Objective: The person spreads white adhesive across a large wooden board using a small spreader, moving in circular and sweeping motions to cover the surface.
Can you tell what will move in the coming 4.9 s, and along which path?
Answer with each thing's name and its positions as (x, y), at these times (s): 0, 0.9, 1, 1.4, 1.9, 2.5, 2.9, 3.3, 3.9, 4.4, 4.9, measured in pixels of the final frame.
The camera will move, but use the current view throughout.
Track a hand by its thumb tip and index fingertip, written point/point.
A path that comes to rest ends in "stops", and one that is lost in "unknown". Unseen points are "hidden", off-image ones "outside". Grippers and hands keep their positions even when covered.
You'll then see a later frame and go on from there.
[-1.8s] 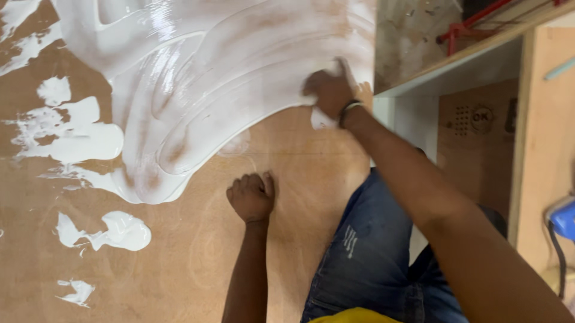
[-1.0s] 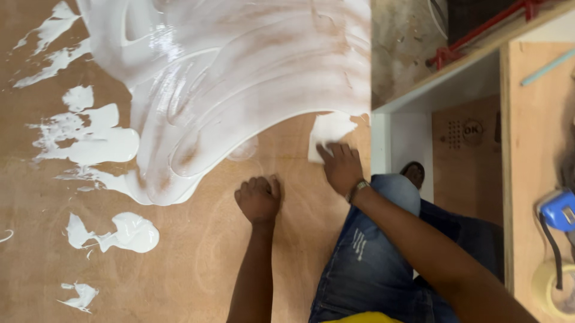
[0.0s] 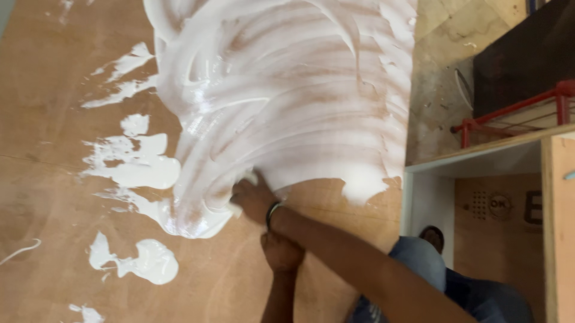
small white spreader card: (243, 187) (386, 199) (365, 200) (391, 187) (278, 80) (244, 149) (351, 181) (378, 190) (242, 128) (303, 158) (384, 248)
left hand: (301, 231)/(291, 231) (296, 222)/(289, 234) (297, 223)/(289, 234) (282, 233)/(275, 240) (290, 229)/(286, 234) (286, 228)/(281, 235) (282, 225)/(274, 235) (287, 239)/(276, 239) (294, 238)/(279, 236) (295, 240)/(281, 240) (295, 240)/(281, 242)
right hand: (244, 203)/(235, 201) (400, 211)/(389, 201) (378, 214)/(370, 200) (394, 192)/(394, 188) (278, 87)/(281, 79) (249, 147)/(243, 150) (355, 185)/(348, 174) (378, 203)/(377, 200) (246, 144)/(248, 142) (307, 165)/(302, 164) (396, 259)/(384, 242)

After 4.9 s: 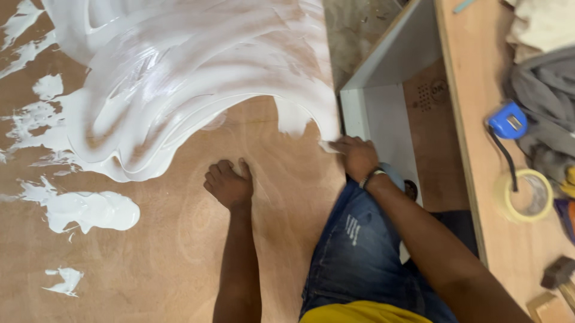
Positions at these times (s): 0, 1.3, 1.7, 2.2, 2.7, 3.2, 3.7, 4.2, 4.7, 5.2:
small white spreader card: (329, 146) (148, 174) (283, 109) (324, 135) (298, 166) (345, 151) (246, 90) (171, 161) (330, 170) (343, 161)
left hand: (244, 159)/(232, 164) (242, 177)/(234, 182) (236, 170)/(230, 182) (231, 171)/(227, 184) (236, 169)/(227, 184) (239, 178)/(230, 185) (249, 183)/(236, 179) (245, 184)/(233, 181) (241, 186)/(229, 187) (206, 214)/(194, 217)
right hand: (341, 153)/(328, 141) (159, 170)/(151, 169) (285, 119)/(279, 107) (338, 144)/(325, 135) (307, 177)/(301, 160) (347, 149)/(348, 142) (246, 87)/(253, 82) (180, 164)/(171, 162) (337, 181)/(327, 166) (345, 169)/(342, 159)

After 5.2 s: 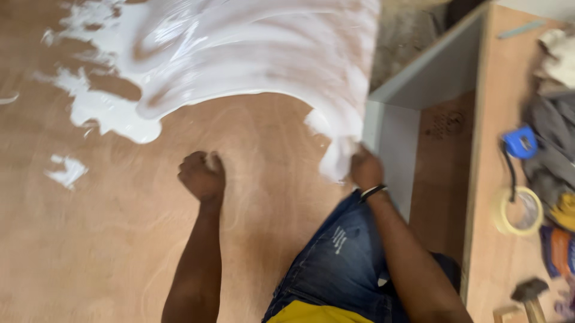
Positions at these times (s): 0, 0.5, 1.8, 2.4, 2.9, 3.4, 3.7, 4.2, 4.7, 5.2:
small white spreader card: (354, 149) (260, 86) (305, 141) (304, 145) (281, 165) (256, 186) (240, 199) (332, 147) (248, 92) (185, 111)
left hand: (219, 155)/(208, 154) (200, 167)/(186, 171) outside/(74, 313) (122, 260)/(141, 211) outside outside (87, 317)/outside (166, 203)/(132, 211) (177, 174)/(140, 178) (175, 174)/(140, 179)
right hand: (355, 156)/(354, 147) (267, 92)/(266, 83) (316, 148)/(307, 140) (310, 152)/(307, 145) unknown

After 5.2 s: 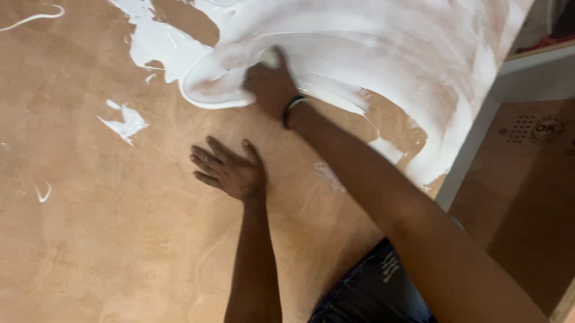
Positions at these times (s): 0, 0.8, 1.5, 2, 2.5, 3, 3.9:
small white spreader card: (265, 61) (383, 218) (424, 148) (465, 173) (462, 155) (438, 166) (452, 96)
left hand: (245, 140)/(206, 138) (243, 139)/(207, 136) (312, 184)/(285, 166) (311, 186)/(288, 168) (309, 185)/(286, 168) stops
right hand: (254, 86)/(249, 88) (376, 231)/(381, 213) (422, 158)/(421, 140) (470, 177)/(471, 166) (467, 162)/(463, 150) (448, 181)/(444, 164) (461, 115)/(454, 98)

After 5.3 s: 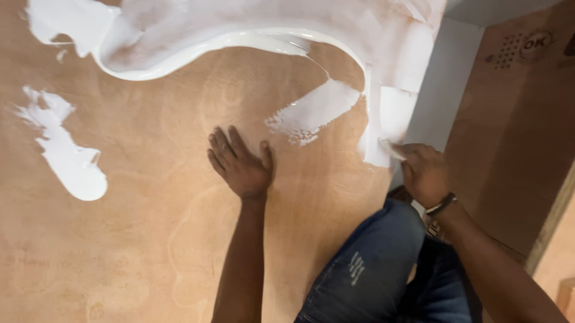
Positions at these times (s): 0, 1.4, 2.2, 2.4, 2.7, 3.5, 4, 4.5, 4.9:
small white spreader card: (394, 149) (306, 58) (340, 161) (328, 177) (394, 82) (236, 81) (332, 198) (334, 159) (381, 50)
left hand: (264, 139)/(229, 125) (262, 141)/(228, 126) (264, 176)/(242, 155) (250, 183)/(233, 161) (252, 182)/(232, 161) (250, 181)/(231, 161) (247, 181)/(229, 164) (216, 187)/(192, 178) (216, 188)/(190, 176)
right hand: (406, 159)/(397, 142) (305, 72)/(304, 64) (343, 174)/(338, 155) (345, 178)/(341, 170) (385, 90)/(389, 80) (240, 87)/(231, 83) (345, 206)/(333, 194) (342, 176)/(338, 157) (385, 60)/(391, 52)

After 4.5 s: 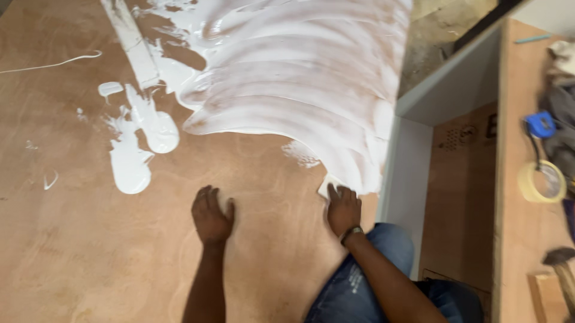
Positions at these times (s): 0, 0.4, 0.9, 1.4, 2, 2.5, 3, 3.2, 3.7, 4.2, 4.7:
small white spreader card: (329, 187) (357, 120) (179, 92) (227, 110) (338, 203) (357, 168) (349, 147) (346, 139) (366, 220) (371, 199) hidden
left hand: (233, 200)/(216, 188) (233, 203)/(213, 192) (235, 202)/(215, 193) (231, 197)/(212, 187) (229, 201)/(213, 190) (254, 183)/(225, 180) stops
right hand: (336, 202)/(331, 185) (360, 125)/(364, 122) (183, 98)/(186, 97) (219, 121)/(217, 123) (351, 210)/(340, 199) (365, 172)/(354, 165) (349, 113)/(345, 110) (359, 148)/(348, 137) (379, 231)/(367, 217) (383, 210)/(371, 193) (376, 120)/(367, 113)

